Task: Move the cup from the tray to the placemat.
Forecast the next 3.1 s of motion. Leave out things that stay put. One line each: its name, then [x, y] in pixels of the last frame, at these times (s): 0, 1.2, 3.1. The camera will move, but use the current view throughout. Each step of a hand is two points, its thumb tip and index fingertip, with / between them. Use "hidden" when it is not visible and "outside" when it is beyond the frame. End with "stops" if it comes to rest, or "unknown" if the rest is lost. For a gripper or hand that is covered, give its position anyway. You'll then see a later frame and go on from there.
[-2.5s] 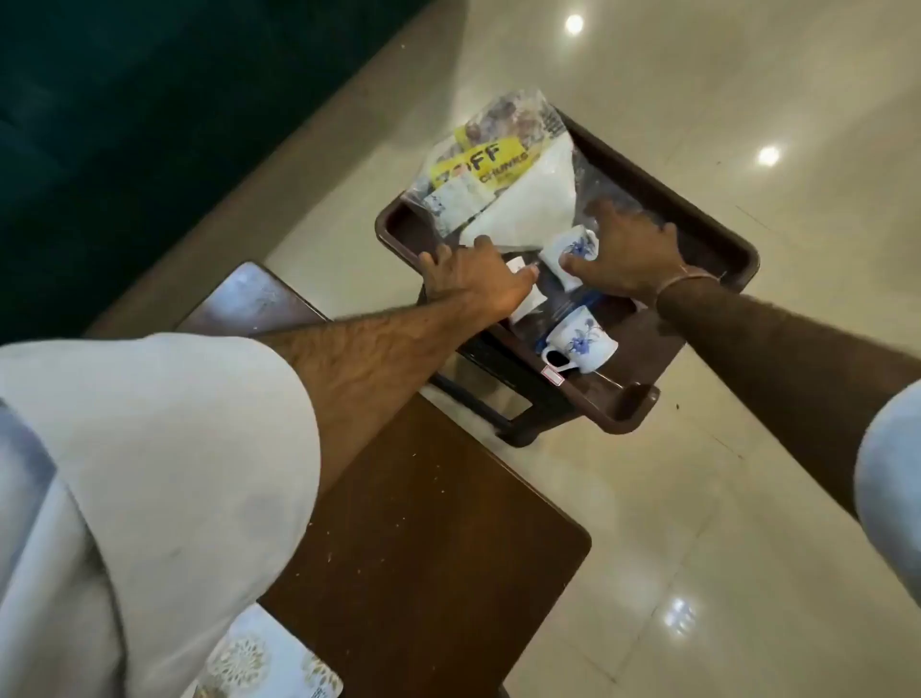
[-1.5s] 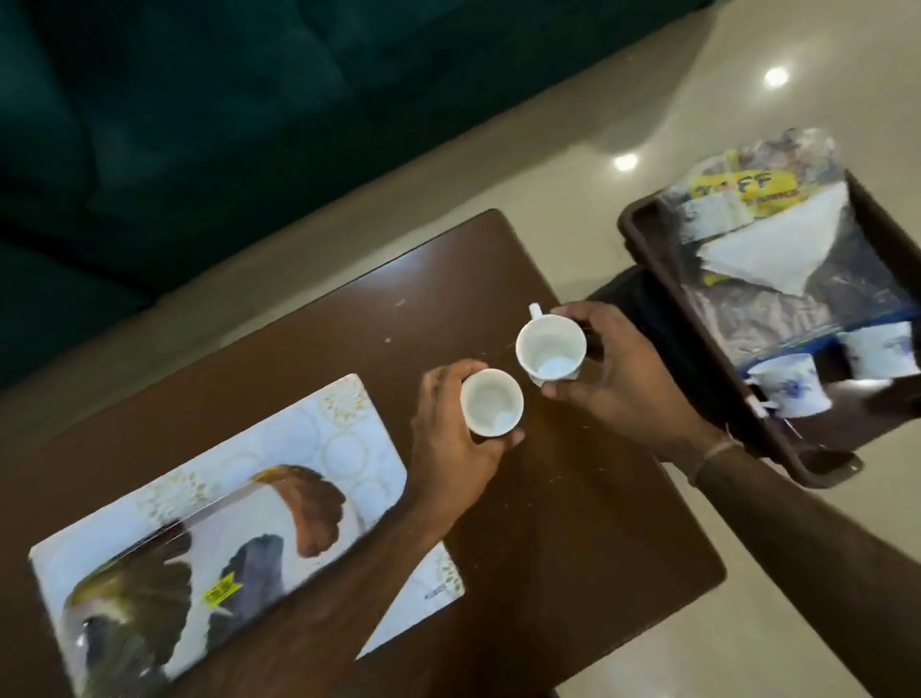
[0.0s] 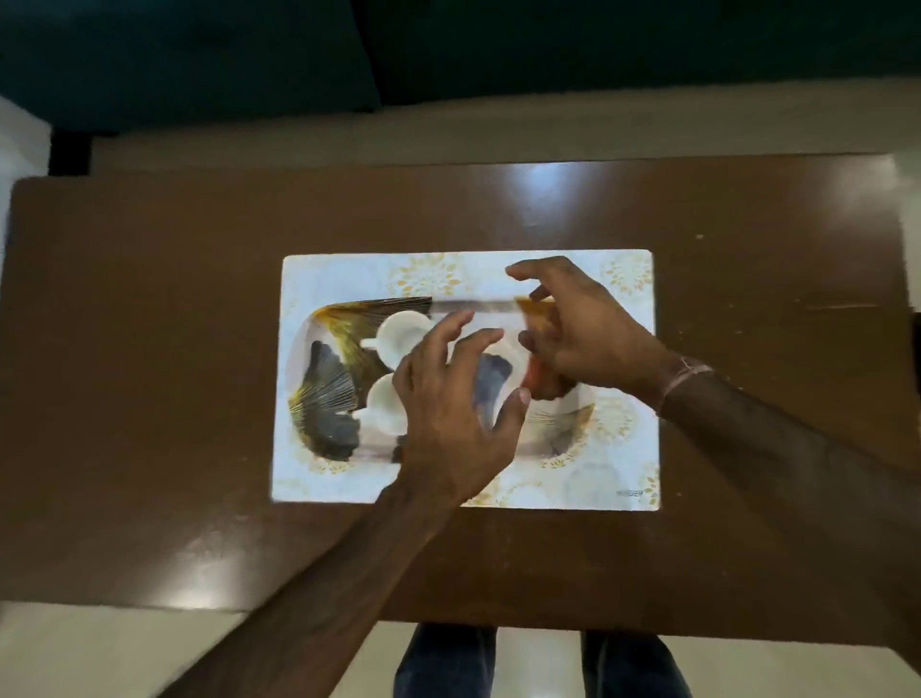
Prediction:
white cup with blue flowers: hidden outside [468, 400]
white cup with blue flowers: hidden outside [440, 338]
left hand: [525, 387]/[495, 332] outside [500, 415]/[442, 419]
right hand: [523, 336]/[511, 271] outside [445, 368]/[484, 301]

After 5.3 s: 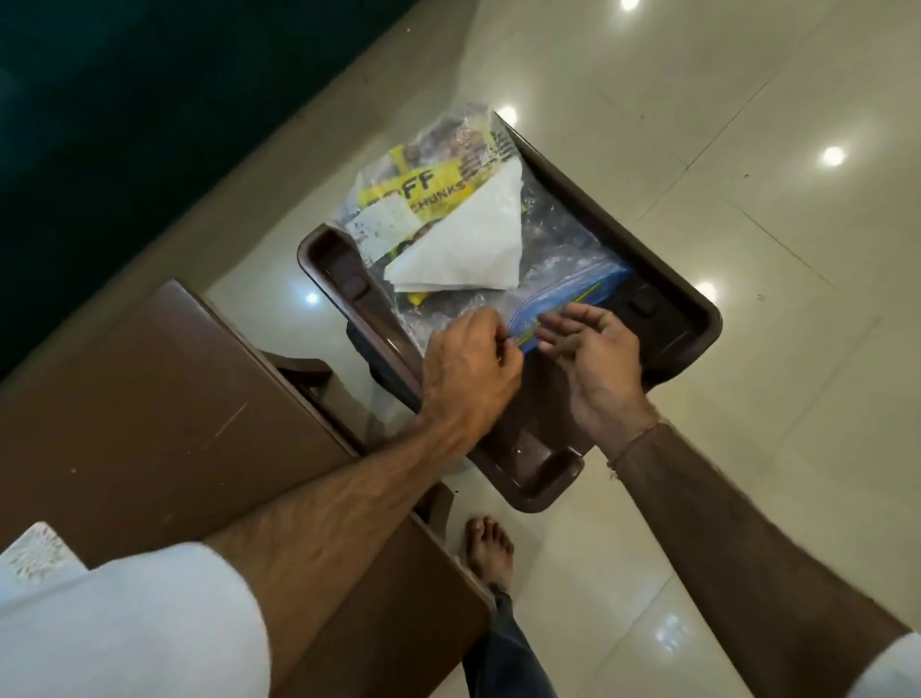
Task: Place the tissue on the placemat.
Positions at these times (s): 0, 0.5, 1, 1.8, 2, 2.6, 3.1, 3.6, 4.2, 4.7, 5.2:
folded white tissue: [469, 242] [482, 255] [494, 267] [491, 485] [384, 625] outside outside outside outside outside outside
left hand: [508, 339]/[502, 339] [500, 289]/[493, 288] [507, 312]/[498, 307] [506, 503]/[502, 457] [432, 580]/[424, 549] outside outside outside outside outside outside

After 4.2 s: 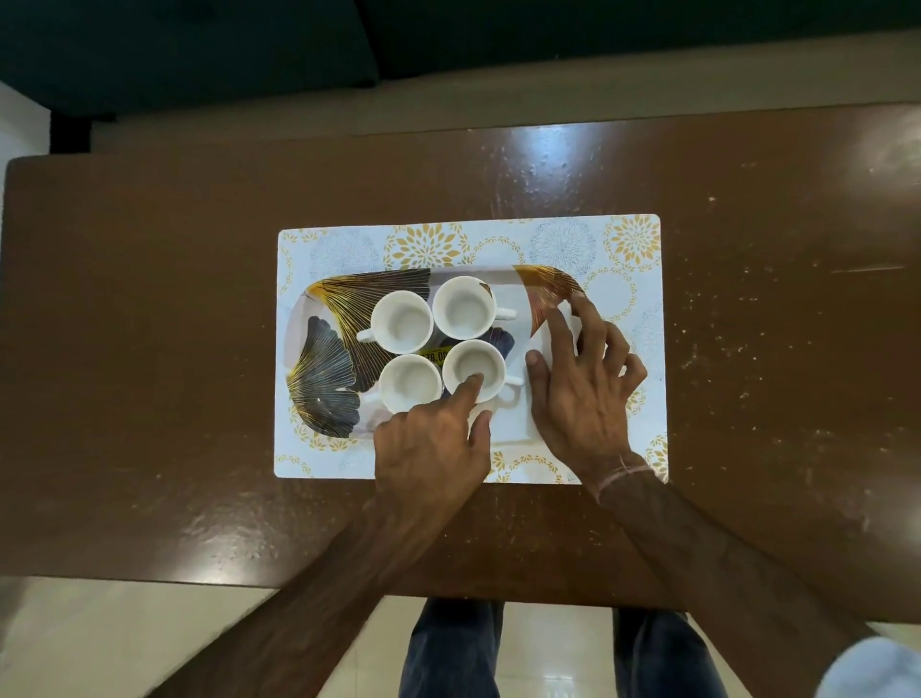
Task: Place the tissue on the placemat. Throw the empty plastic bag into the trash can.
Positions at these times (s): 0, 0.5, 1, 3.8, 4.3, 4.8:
folded white tissue: [521, 406] [554, 382] [599, 361] hidden hidden hidden
left hand: [490, 412]/[478, 374] [696, 397]/[690, 362] [592, 395]/[570, 323] outside outside unknown
right hand: [536, 355]/[554, 316] [745, 359]/[758, 328] outside outside outside unknown

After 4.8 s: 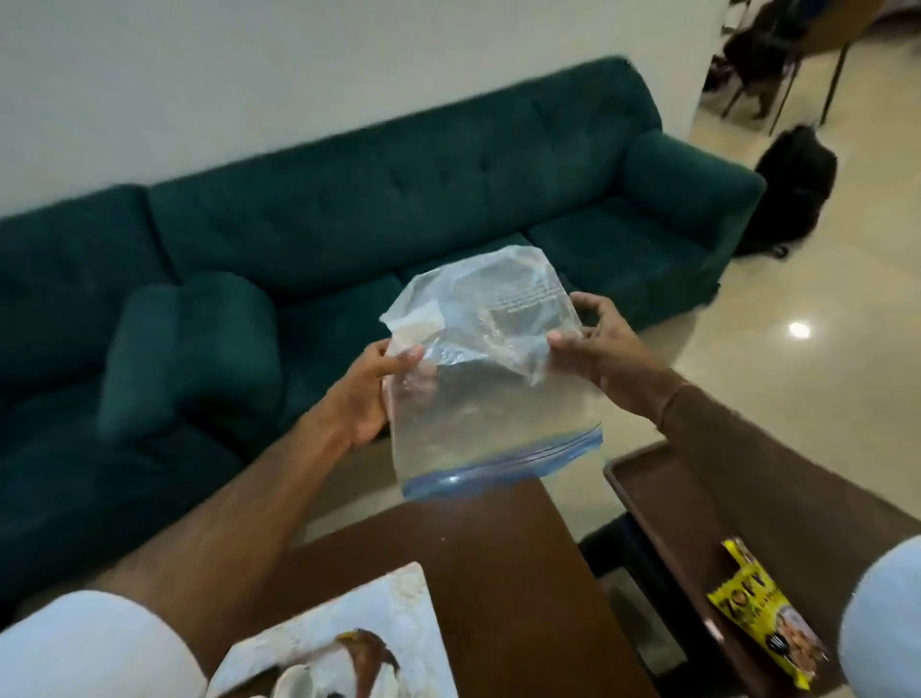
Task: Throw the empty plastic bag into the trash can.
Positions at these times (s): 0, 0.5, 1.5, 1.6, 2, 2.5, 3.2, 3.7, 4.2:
clear zip bag with blue seal: [489, 371] outside hidden hidden outside outside outside outside outside
left hand: [427, 357]/[434, 347] outside outside outside outside outside outside outside outside
right hand: [545, 345]/[568, 306] [97, 233]/[107, 226] outside outside outside outside outside outside outside

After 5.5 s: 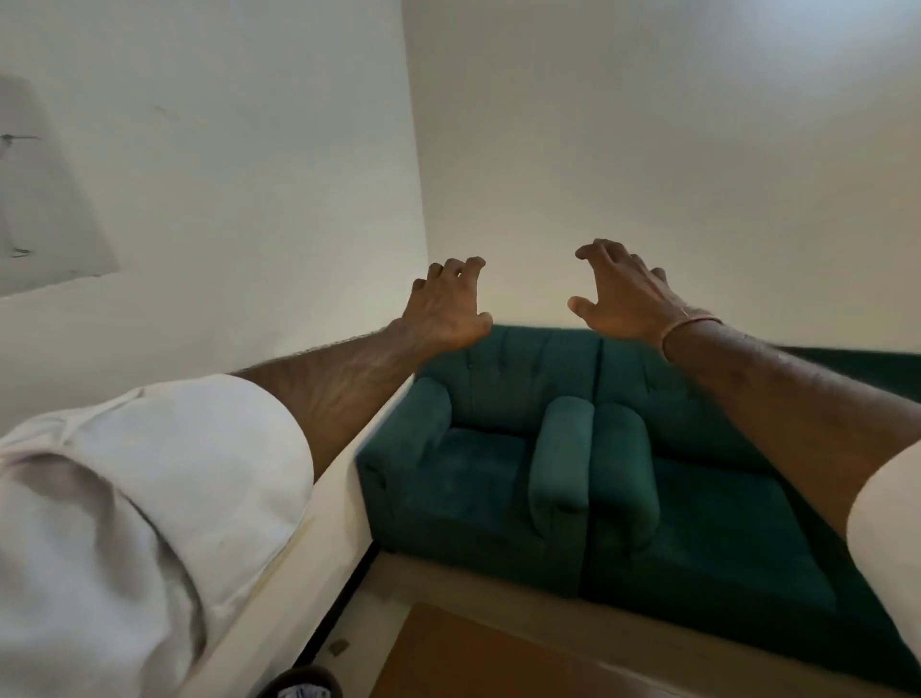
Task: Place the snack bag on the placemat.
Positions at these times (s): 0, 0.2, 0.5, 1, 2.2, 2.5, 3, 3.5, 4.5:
left hand: [484, 318]/[477, 261] [562, 357]/[556, 302] [724, 463]/[714, 403] outside outside outside outside outside outside
right hand: [571, 300]/[582, 250] [663, 347]/[674, 293] [848, 468]/[866, 417] outside outside outside outside outside outside

